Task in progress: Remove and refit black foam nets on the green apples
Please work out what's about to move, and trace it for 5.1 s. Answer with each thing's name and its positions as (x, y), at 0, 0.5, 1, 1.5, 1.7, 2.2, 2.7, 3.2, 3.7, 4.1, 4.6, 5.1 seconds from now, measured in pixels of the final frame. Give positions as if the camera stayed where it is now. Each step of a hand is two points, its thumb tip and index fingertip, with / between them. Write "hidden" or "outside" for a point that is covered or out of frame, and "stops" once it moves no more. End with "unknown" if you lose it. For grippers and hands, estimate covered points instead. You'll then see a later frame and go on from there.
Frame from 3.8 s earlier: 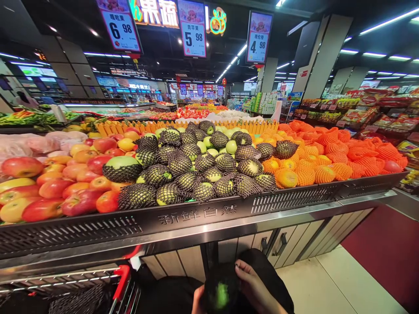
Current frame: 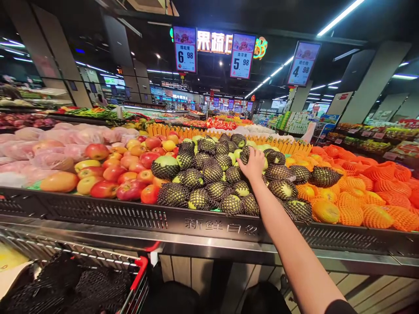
green apple in black foam net: (247, 156) (250, 164) (250, 164) (250, 164) (250, 164) (250, 164) (250, 164) (250, 164) (250, 164) (250, 164) (250, 164) hidden
green apple in black foam net: (212, 172) (212, 172) (212, 172) (210, 170) (209, 167) (193, 158) (193, 158) (194, 158) (195, 159) (198, 159) (210, 170) (204, 163)
green apple: hidden hidden hidden hidden hidden (218, 175) (218, 175) (218, 175) (218, 175) (219, 171) (231, 157) (239, 153)
black foam net: hidden hidden (106, 261) (77, 267) stops
right hand: (237, 161)/(247, 150) (235, 169)/(235, 160) (228, 174)/(225, 175) (230, 175)/(225, 173) (229, 174)/(225, 170) (225, 171)/(220, 157) (232, 163)/(236, 148) (224, 169)/(218, 161) (224, 181)/(210, 174) (224, 176)/(214, 165) (231, 166)/(233, 150) (234, 159)/(243, 146)

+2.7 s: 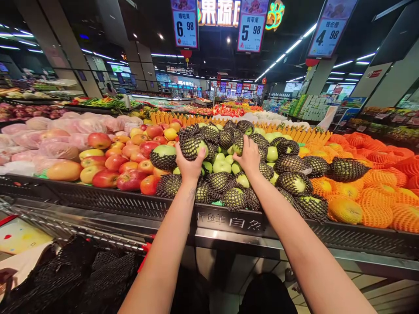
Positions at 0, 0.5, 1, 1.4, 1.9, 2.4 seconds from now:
green apple in black foam net: (192, 147) (194, 147) (195, 149) (199, 148) (213, 160) (206, 153)
green apple: (222, 167) (222, 167) (222, 167) (222, 162) (235, 146) (244, 142)
left hand: (204, 148)/(189, 140) (205, 149)/(188, 139) (206, 149)/(189, 139) (211, 150)/(192, 140) (225, 167)/(212, 151) (230, 173)/(228, 160)
right hand: (237, 153)/(242, 136) (229, 160)/(221, 151) (228, 172)/(213, 164) (228, 167)/(217, 155) (235, 156)/(238, 139) (239, 149)/(250, 133)

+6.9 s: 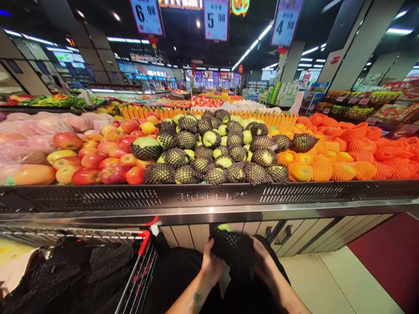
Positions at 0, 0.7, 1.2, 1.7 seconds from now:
green apple: (228, 242) (218, 250) (237, 246) (238, 251)
black foam net: (234, 252) (218, 249) (237, 245) (237, 249)
left hand: (214, 240)/(224, 238) (205, 238)/(216, 237) (225, 242)/(229, 236) (223, 234)/(222, 238)
right hand: (254, 244)/(246, 242) (232, 245)/(233, 248) (241, 243)/(234, 237) (249, 236)/(238, 236)

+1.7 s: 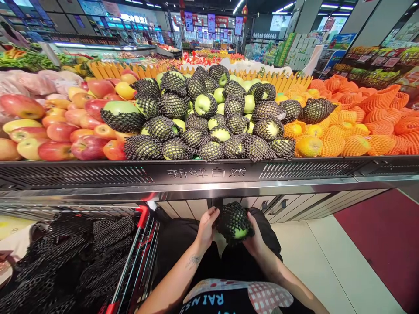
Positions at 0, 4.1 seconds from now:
green apple: (235, 224) (174, 108)
black foam net: (234, 222) (174, 107)
left hand: (220, 210)/(220, 212) (180, 136)/(184, 119)

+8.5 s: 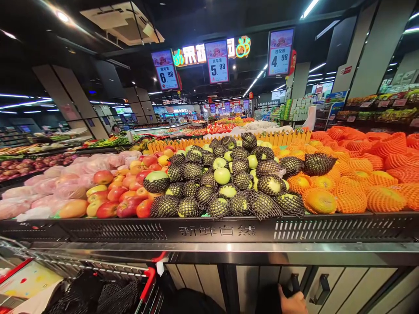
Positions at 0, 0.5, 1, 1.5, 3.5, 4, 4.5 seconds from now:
green apple: (222, 175) (222, 175) (222, 175) (222, 175) (228, 157) (231, 154) (231, 155)
black foam net: hidden hidden (222, 131) (220, 142) (231, 155) stops
right hand: (280, 283)/(287, 294) (265, 294)/(270, 292) (223, 126)/(226, 123) (227, 144)/(229, 146) (232, 141)/(224, 150) (235, 139)/(229, 143) (235, 141)/(228, 148)

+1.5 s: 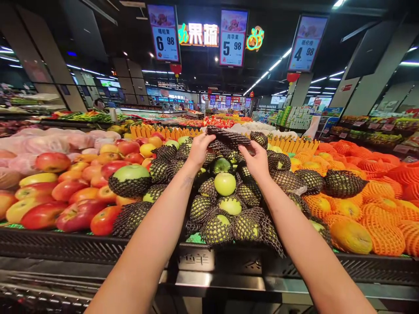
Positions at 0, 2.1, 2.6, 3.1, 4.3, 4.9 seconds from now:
green apple: (225, 183) (236, 160) (241, 158) (240, 158) (225, 149) (240, 185)
black foam net: (229, 139) (241, 159) (239, 158) (240, 158) (227, 149) (241, 187)
left hand: (216, 136)/(216, 138) (226, 149)/(223, 152) (230, 153)/(226, 155) (239, 170)/(239, 145) (227, 139)/(226, 141) (239, 197)/(245, 180)
right hand: (239, 144)/(241, 146) (246, 141)/(233, 151) (251, 138)/(242, 143) (248, 141)/(237, 148) (237, 148)/(243, 146) (253, 141)/(255, 144)

